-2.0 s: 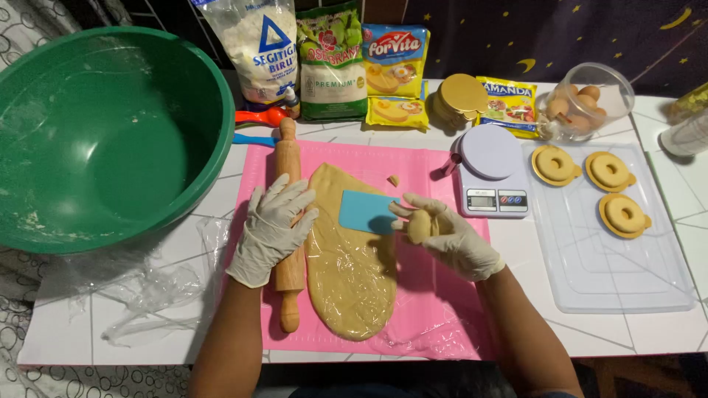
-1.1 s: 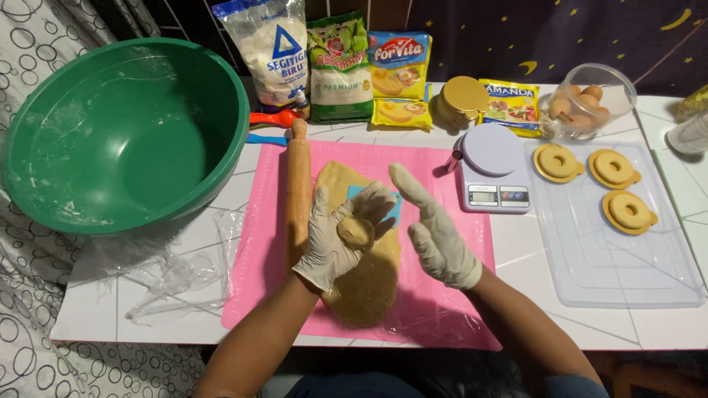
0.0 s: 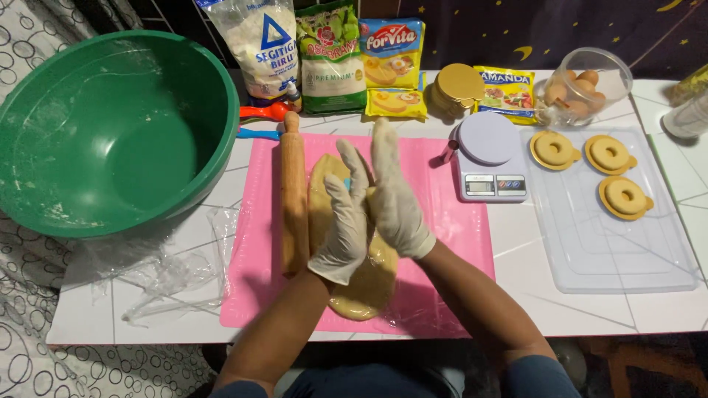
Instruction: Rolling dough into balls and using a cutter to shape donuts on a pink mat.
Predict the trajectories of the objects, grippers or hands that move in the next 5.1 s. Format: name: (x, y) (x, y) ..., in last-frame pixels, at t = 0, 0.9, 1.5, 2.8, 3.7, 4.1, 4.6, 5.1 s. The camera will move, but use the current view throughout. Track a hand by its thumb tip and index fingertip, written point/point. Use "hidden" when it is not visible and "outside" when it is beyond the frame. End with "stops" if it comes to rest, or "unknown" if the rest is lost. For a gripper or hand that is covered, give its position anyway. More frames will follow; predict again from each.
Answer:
small dough ball: (371, 203) (369, 232) (368, 246) (386, 243) (380, 249) (392, 243) (372, 254) (386, 239)
left hand: (307, 154)/(345, 128) (324, 205)/(352, 180) (321, 209)/(351, 183) (346, 212)/(371, 183) (346, 218)/(377, 191) (344, 229)/(378, 201) (327, 202)/(359, 174) (345, 221)/(370, 190)
right hand: (365, 184)/(377, 132) (361, 224)/(371, 177) (358, 245)/(362, 184) (384, 231)/(393, 182) (386, 249)/(386, 190) (400, 231)/(400, 169) (370, 278)/(373, 201) (383, 215)/(403, 161)

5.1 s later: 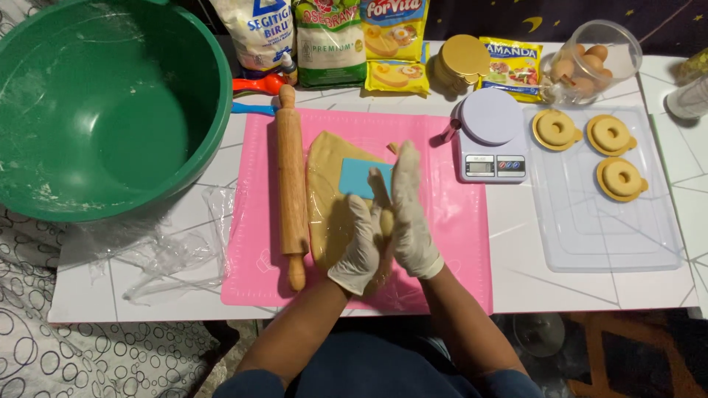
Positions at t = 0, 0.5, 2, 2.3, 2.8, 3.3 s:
left hand: (344, 202)/(369, 171) (336, 208)/(370, 173) (372, 198)/(373, 161) (343, 200)/(363, 167) (329, 195)/(356, 160) (370, 197)/(375, 167)
right hand: (384, 200)/(405, 145) (385, 212)/(394, 150) (421, 209)/(423, 142) (406, 195)/(415, 136) (399, 226)/(408, 157) (395, 205)/(418, 147)

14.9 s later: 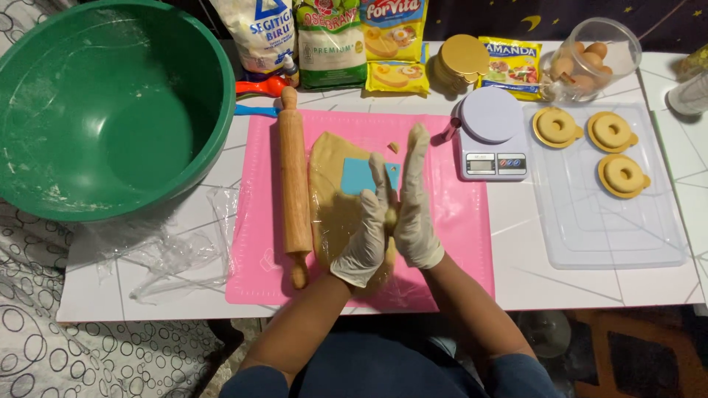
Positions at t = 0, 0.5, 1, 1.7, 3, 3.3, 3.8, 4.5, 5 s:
right hand: (379, 196)/(417, 136) (380, 205)/(406, 143) (398, 206)/(414, 142) (407, 206)/(419, 138) (390, 198)/(415, 132) (395, 188)/(423, 136) (386, 220)/(395, 142) (400, 224)/(399, 147) (394, 186)/(428, 133)

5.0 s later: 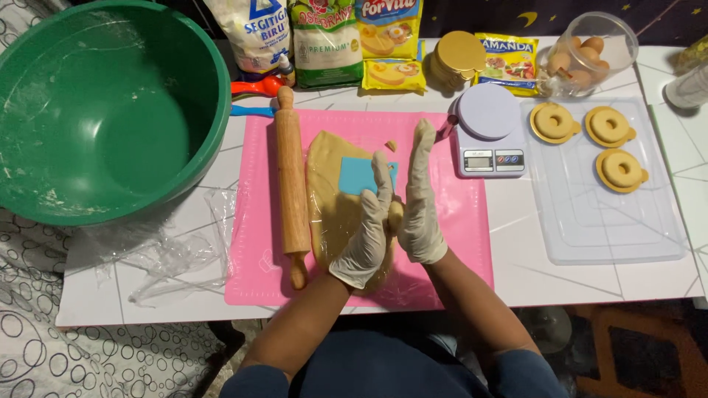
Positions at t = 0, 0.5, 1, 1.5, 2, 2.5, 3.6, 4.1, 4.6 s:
small dough ball: (395, 213) (379, 218) (389, 215) (379, 223) (390, 215) (378, 222) (387, 214) (382, 217) (392, 216)
left hand: (339, 182)/(376, 151) (329, 172)/(369, 140) (350, 168)/(377, 141) (342, 178)/(384, 151) (342, 176)/(371, 145) (343, 176)/(368, 145) (356, 187)/(371, 156) (334, 171)/(370, 139) (331, 192)/(363, 151)
right hand: (394, 186)/(427, 133) (390, 228)/(398, 141) (391, 191)/(414, 129) (372, 221)/(391, 143) (396, 197)/(411, 126) (389, 230)/(394, 146) (395, 199)/(413, 132) (393, 212)/(410, 144) (398, 185)/(426, 127)

